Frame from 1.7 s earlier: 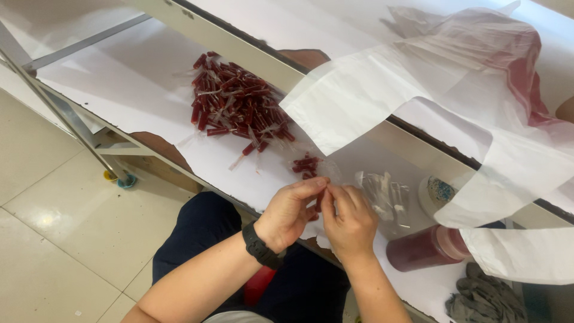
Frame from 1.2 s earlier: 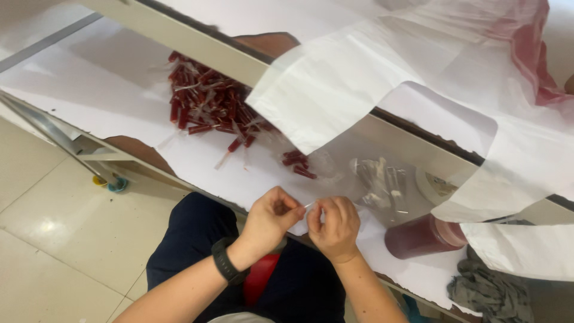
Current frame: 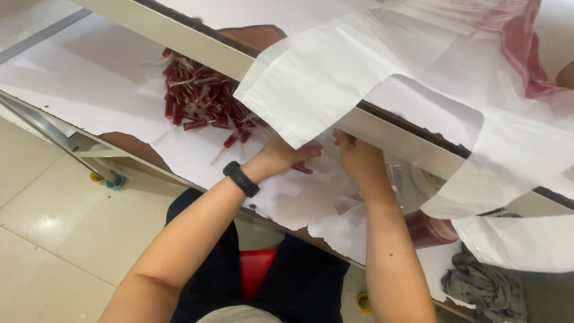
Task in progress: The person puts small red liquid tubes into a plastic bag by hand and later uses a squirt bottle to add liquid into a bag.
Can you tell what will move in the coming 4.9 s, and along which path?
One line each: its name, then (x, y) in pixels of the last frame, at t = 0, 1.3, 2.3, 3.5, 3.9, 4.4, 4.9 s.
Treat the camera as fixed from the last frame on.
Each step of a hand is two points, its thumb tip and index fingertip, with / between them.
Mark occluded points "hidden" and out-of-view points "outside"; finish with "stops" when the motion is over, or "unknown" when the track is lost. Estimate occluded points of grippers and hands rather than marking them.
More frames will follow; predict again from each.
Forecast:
red liquid tube in clear plastic: hidden (337, 229) (357, 194) (299, 215) (291, 198) (295, 178) (308, 183)
left hand: (316, 153)/(315, 145) (348, 212)/(357, 224) (359, 177)/(362, 181) (314, 207)/(314, 211) (300, 185)/(305, 188) (290, 167)/(303, 173) (305, 177)/(317, 180)
right hand: (340, 129)/(338, 130) (368, 172)/(366, 177) (367, 192)/(348, 190) (336, 194)/(344, 192) (364, 170)/(364, 154) (296, 178)/(298, 175) (309, 182)/(314, 180)

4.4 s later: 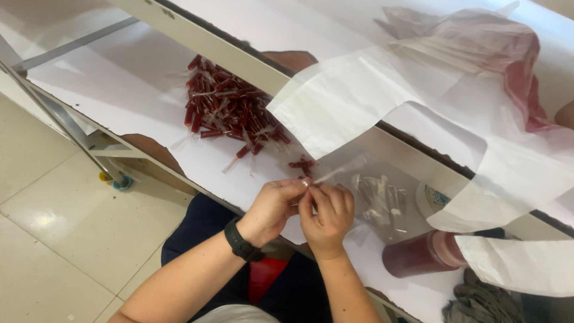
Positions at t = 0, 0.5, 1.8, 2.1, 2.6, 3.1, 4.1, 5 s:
red liquid tube in clear plastic: (307, 190) (319, 196) (315, 209) (323, 222) (318, 223) (330, 192) (326, 199) (332, 213)
left hand: (302, 180)/(314, 187) (316, 190)/(326, 195) (317, 186)/(322, 197) (318, 220)/(317, 225) (323, 223)/(309, 221) (332, 178)/(334, 175) (322, 181)/(325, 167) (332, 196)/(329, 180)
right hand: (308, 190)/(310, 187) (319, 195)/(324, 193) (344, 204)/(336, 205) (375, 230)/(371, 228) (368, 206)/(362, 206) (368, 204)/(366, 199) (332, 188)/(332, 185) (341, 200)/(347, 198)

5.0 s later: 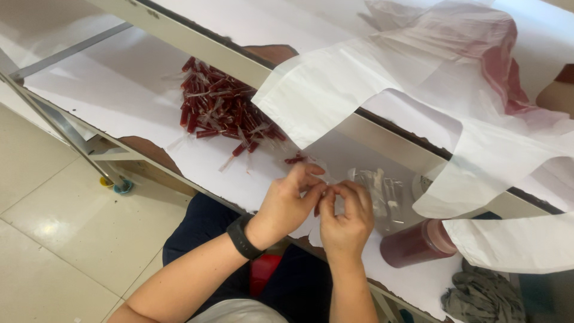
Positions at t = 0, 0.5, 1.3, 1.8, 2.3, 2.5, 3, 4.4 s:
red liquid tube in clear plastic: (319, 203) (311, 204) (300, 212) (297, 223) (264, 184) (246, 158) (235, 165) (235, 165)
red liquid tube in clear plastic: (301, 179) (301, 179) (301, 179) (301, 179) (301, 179) (301, 179) (328, 202) (332, 187)
left hand: (321, 188)/(318, 173) (322, 181)/(327, 174) (323, 198)/(330, 195) (321, 205)/(321, 211) (276, 185)/(280, 187) (257, 163)/(257, 162) (329, 186)/(332, 184) (322, 170)/(329, 168)
right hand: (330, 191)/(336, 189) (333, 190)/(329, 187) (360, 187)/(354, 187) (361, 185)/(356, 185) (336, 181)/(340, 173) (321, 194)/(324, 186) (362, 168)/(358, 161) (328, 190)/(325, 184)

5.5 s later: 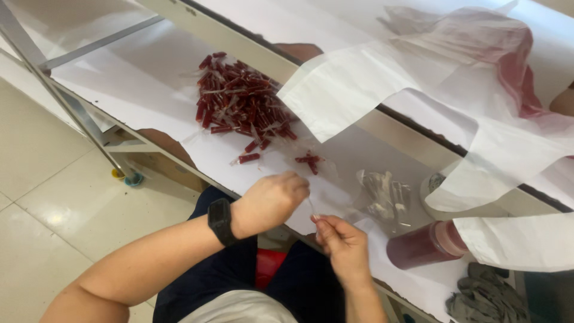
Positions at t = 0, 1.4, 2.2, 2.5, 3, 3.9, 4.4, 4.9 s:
red liquid tube in clear plastic: (305, 196) (308, 198) (315, 194) (310, 202) (320, 222) (350, 223) (333, 189) (326, 190)
left hand: (297, 206)/(300, 202) (305, 188)/(317, 189) (315, 188)/(316, 187) (307, 185)/(309, 186) (331, 220)/(316, 220) (344, 187)/(348, 183) (327, 181)/(332, 174) (329, 185)/(332, 177)
right hand: (315, 226)/(312, 219) (306, 200)/(312, 198) (317, 204)/(315, 202) (336, 201)/(330, 201) (371, 206)/(364, 208) (341, 201)/(334, 199) (330, 188)/(335, 186) (333, 192)/(332, 191)

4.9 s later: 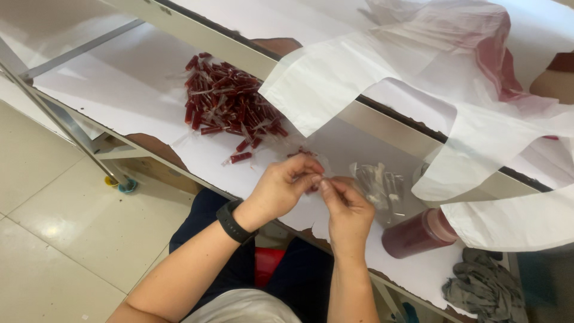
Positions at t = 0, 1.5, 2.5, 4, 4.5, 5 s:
red liquid tube in clear plastic: (315, 186) hidden (240, 170) stops
red liquid tube in clear plastic: hidden hidden (335, 201) (337, 221) (343, 239) (343, 234)
left hand: (318, 180)/(321, 173) (261, 152)/(261, 143) (354, 191)/(350, 199) (351, 192)/(363, 201) (351, 215)/(362, 226) (346, 198)/(369, 214)
right hand: (323, 188)/(322, 186) (326, 162)/(333, 152) (359, 163)/(356, 160) (363, 167)/(362, 171) (384, 167)/(379, 171) (396, 167)/(389, 169)

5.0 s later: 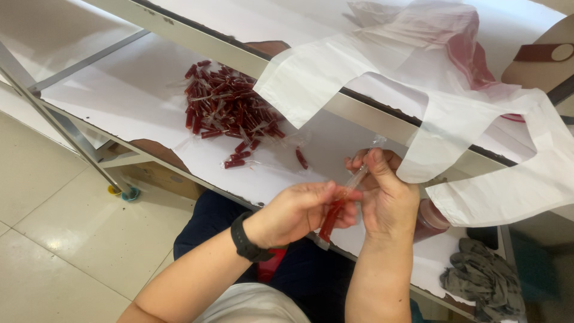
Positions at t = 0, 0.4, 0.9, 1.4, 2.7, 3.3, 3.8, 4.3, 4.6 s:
red liquid tube in clear plastic: (331, 218) (336, 221) (339, 227) (315, 194) (299, 223) (311, 191) (312, 194) (317, 190) (311, 197)
left hand: (333, 184)/(356, 199) (346, 183)/(365, 190) (341, 205)/(353, 217) (311, 174)/(323, 176) (309, 206)/(313, 210) (305, 178)/(316, 183) (308, 187)/(314, 188) (315, 190)/(315, 188) (316, 182)/(315, 181)
right hand: (377, 152)/(371, 155) (370, 155)/(364, 163) (373, 153)/(370, 159) (329, 191)/(306, 199) (344, 192)/(344, 186) (299, 194)/(314, 186) (318, 190)/(321, 188) (318, 193)/(321, 189) (321, 204)/(314, 200)

